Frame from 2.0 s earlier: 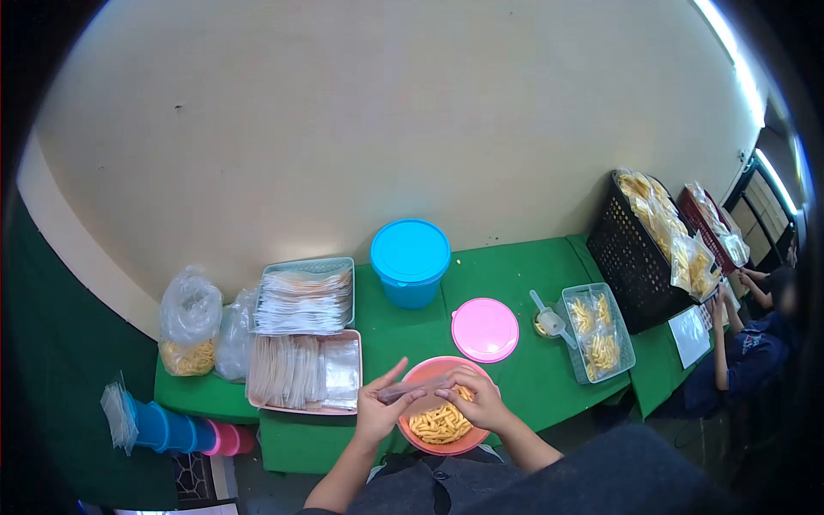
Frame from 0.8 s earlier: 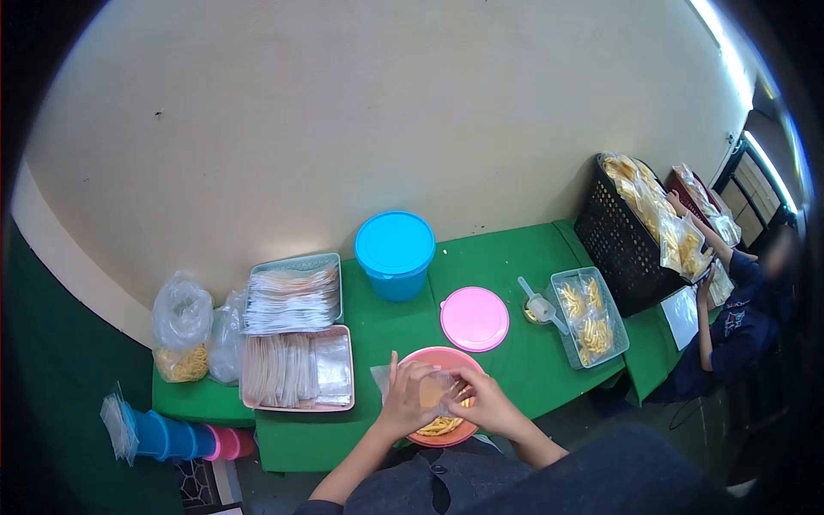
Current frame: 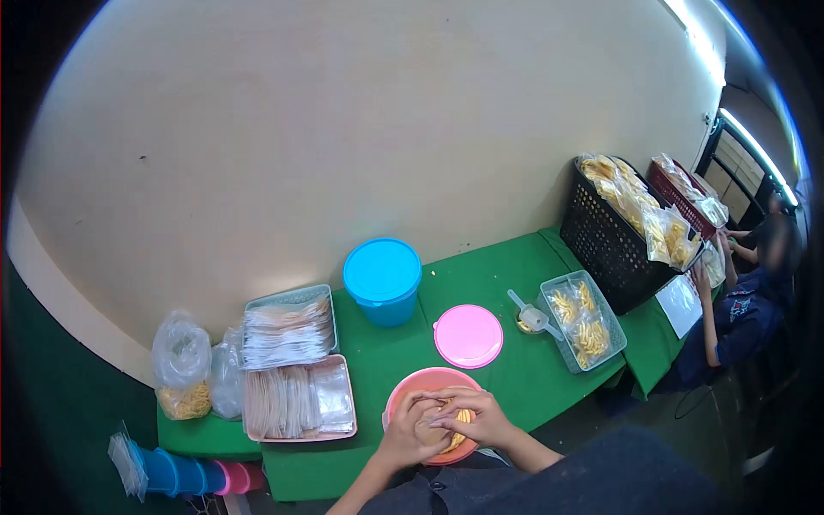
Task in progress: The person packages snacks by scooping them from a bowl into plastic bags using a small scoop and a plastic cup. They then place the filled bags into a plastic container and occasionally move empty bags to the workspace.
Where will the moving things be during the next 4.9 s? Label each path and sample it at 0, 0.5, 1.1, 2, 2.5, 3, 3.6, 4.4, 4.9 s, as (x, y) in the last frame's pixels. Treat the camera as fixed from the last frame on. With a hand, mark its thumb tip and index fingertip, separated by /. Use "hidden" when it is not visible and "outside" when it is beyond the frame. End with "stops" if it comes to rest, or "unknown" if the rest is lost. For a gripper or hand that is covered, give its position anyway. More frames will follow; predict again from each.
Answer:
clear plastic zip bag: (429, 422) (402, 413) (319, 402) (425, 410) (441, 411) (416, 408) (403, 407) (408, 408) (401, 415)
translucent plastic scoop: hidden (435, 398) (414, 408) (461, 396) (462, 431) (443, 419) (455, 385) (457, 404) (453, 416)
salmon-pink tub of snacks: (434, 416) (434, 416) (434, 416) (459, 412) (468, 411) (462, 410) (453, 410) (457, 407) (453, 414)
left hand: (452, 435)/(440, 410) (413, 416)/(369, 386) (333, 390)/(307, 380) (437, 416)/(422, 395) (456, 419)/(440, 398) (429, 413)/(415, 395) (417, 413)/(403, 395) (421, 418)/(407, 397) (414, 421)/(400, 401)
right hand: (440, 440)/(430, 408) (418, 445)/(410, 409) (426, 416)/(417, 391) (468, 401)/(467, 396) (472, 430)/(471, 430) (442, 411)/(436, 419) (461, 391)/(461, 384) (470, 409)/(470, 405) (467, 414)/(466, 411)

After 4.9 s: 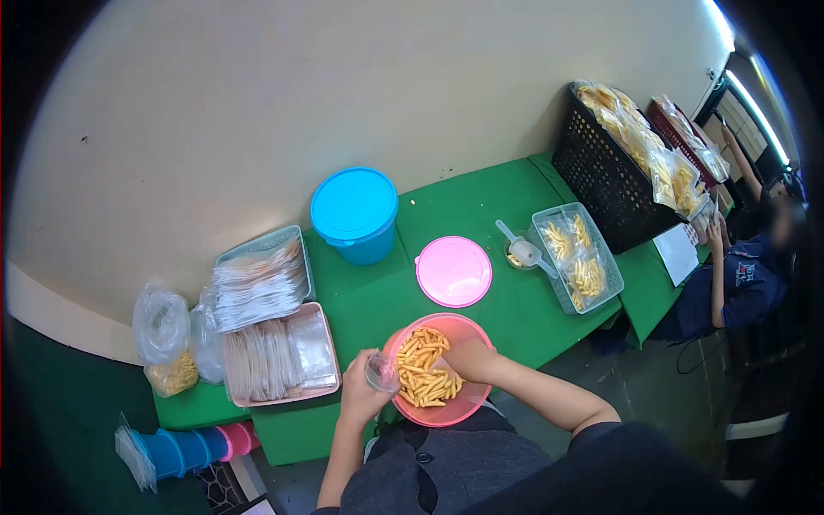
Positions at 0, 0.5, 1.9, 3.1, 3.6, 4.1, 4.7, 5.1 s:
clear plastic zip bag: (381, 372) (380, 374) (378, 347) (381, 349) (384, 356) (394, 369) (335, 378) (334, 388)
translucent plastic scoop: (440, 367) (423, 368) (463, 337) (434, 338) (413, 346) (419, 359) (424, 358) (423, 373)
salmon-pink tub of snacks: (439, 370) (439, 369) (419, 368) stops
left hand: (397, 378)/(379, 356) (396, 379)/(379, 359) (403, 359)/(380, 321) (402, 353)/(382, 330) (400, 358)/(383, 339) (405, 371)/(392, 353) (367, 372)/(338, 346) (366, 378)/(330, 352)
right hand: (455, 364)/(454, 360) (440, 369)/(430, 367) (488, 339)/(490, 336) (448, 331)/(437, 329) (416, 350)/(416, 353) (414, 353)/(414, 360) (423, 348)/(418, 355) (437, 345)/(432, 356)

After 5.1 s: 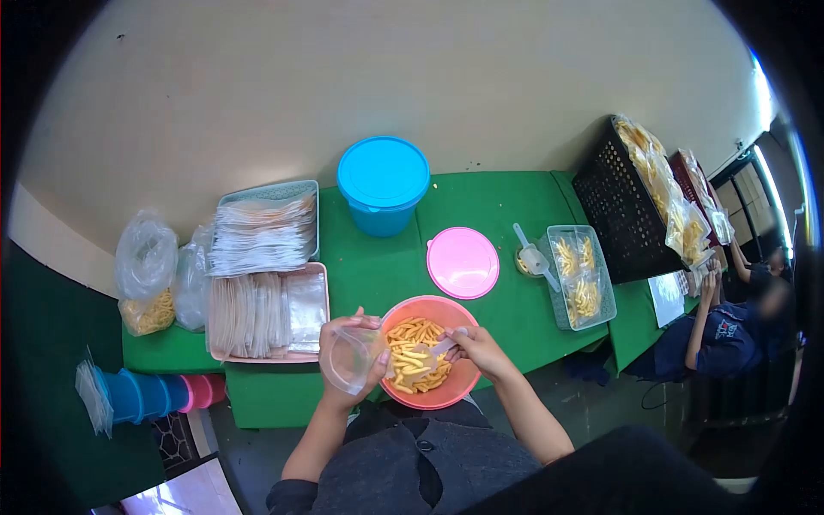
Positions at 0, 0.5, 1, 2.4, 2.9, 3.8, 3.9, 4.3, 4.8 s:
clear plastic zip bag: (352, 358) (366, 356) (437, 358) (329, 350) (391, 356) (388, 352) (392, 351) (405, 347) (379, 323)
translucent plastic scoop: (427, 357) (471, 332) (476, 359) (403, 345) (456, 328) (466, 344) (468, 345) (491, 337) (437, 361)
left hand: (387, 352)/(355, 318) (388, 356)/(348, 321) (462, 375)/(454, 330) (344, 346)/(315, 304) (414, 371)/(402, 330) (432, 366)/(424, 319) (431, 365)/(424, 318) (424, 357)/(408, 313) (385, 323)/(370, 294)
right hand: (448, 331)/(438, 341) (525, 307)/(510, 313) (532, 367)/(529, 366) (435, 330)/(426, 335) (520, 315)/(504, 311) (507, 300)/(492, 292) (510, 299)/(496, 293) (541, 293)/(523, 287) (457, 328)/(450, 315)

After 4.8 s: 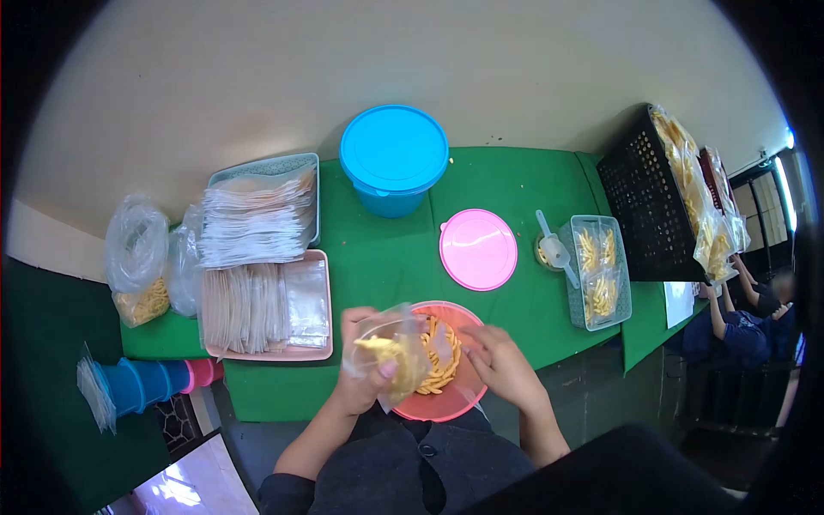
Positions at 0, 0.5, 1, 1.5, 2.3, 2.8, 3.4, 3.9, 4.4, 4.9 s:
clear plastic zip bag: (390, 357) (417, 349) (440, 362) (436, 372) (477, 468) (623, 306) (615, 253) (610, 246) stops
translucent plastic scoop: (443, 345) hidden hidden hidden hidden (428, 318) stops
salmon-pink tub of snacks: (434, 360) (434, 360) (434, 360) (434, 360) (434, 360) (463, 359) (509, 346) (504, 347) (517, 335) (519, 334)
left hand: (398, 361)/(379, 317) (395, 327)/(399, 271) (430, 401)/(402, 300) (416, 369)/(416, 349) (471, 504)/(479, 478) (420, 353)/(409, 337) (475, 329)/(468, 315) (469, 330)/(458, 321) (480, 329)/(472, 322) (330, 331)/(308, 319)
right hand: (475, 344)/(468, 328) (426, 328)/(418, 306) (443, 369)/(432, 348) (472, 359)/(462, 353) (543, 469)/(517, 459) (655, 302)/(671, 293) (627, 275)/(633, 263) (614, 276)/(623, 260) (611, 297)/(615, 281) (621, 284)/(630, 268)

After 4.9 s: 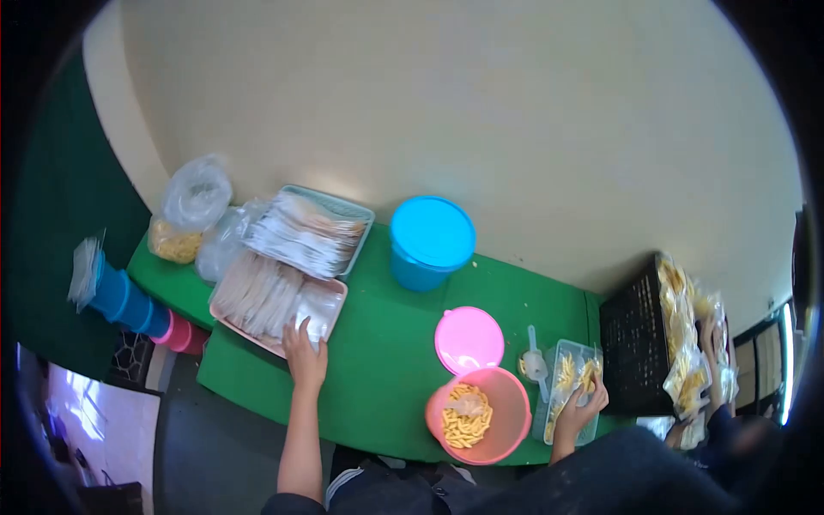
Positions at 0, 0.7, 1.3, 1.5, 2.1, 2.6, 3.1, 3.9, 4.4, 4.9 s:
clear plastic zip bag: (315, 309) (316, 310) (384, 299) (522, 373) (493, 383) (505, 378) (513, 407) (458, 413) (396, 396) (364, 369)
left hand: (324, 343)/(312, 324) (314, 342)/(311, 316) (364, 329)/(365, 320) (482, 390)/(477, 379) (482, 390)/(465, 387) (493, 406)/(494, 405) (531, 434)/(534, 409) (476, 415)/(466, 400) (417, 402)/(392, 353) (374, 362)/(349, 331)
right hand: (582, 391)/(594, 377) (480, 379)/(475, 371) (540, 397)/(536, 390) (530, 386)/(522, 380) (502, 385)/(497, 381) (519, 400)/(515, 388) (530, 435)/(534, 432) (454, 441)/(456, 403) (415, 424)/(418, 389) (464, 402)/(471, 389)

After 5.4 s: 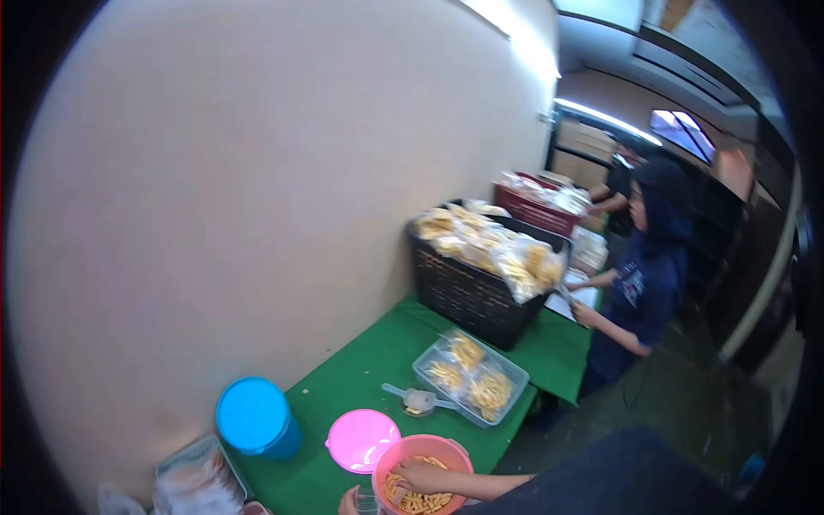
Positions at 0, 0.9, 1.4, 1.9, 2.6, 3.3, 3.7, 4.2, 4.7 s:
clear plastic zip bag: (364, 502) (376, 501) (376, 501) (401, 493) (459, 461) (439, 467) (427, 456) (382, 498) (374, 497)
translucent plastic scoop: (400, 489) (409, 488) (405, 491) (429, 473) (459, 447) (458, 477) (438, 454) (436, 461) (443, 463)
salmon-pink tub of snacks: (422, 476) (424, 477) (425, 478) (453, 467) (483, 443) (469, 449) (460, 441) (426, 469) (422, 472)
left hand: (377, 504)/(354, 485) (392, 496)/(367, 485) (391, 497)/(367, 489) (417, 484)/(392, 478) (460, 457)/(440, 455) (447, 455)/(428, 451) (434, 447)/(415, 443) (393, 490)/(369, 487) (389, 480)/(353, 482)
right hand: (397, 487)/(392, 474) (435, 495)/(430, 491) (410, 479)/(397, 466) (427, 498)/(420, 488) (487, 433)/(480, 431) (464, 467)/(460, 471) (452, 447)/(445, 451) (460, 443)/(457, 443) (468, 448)/(463, 448)

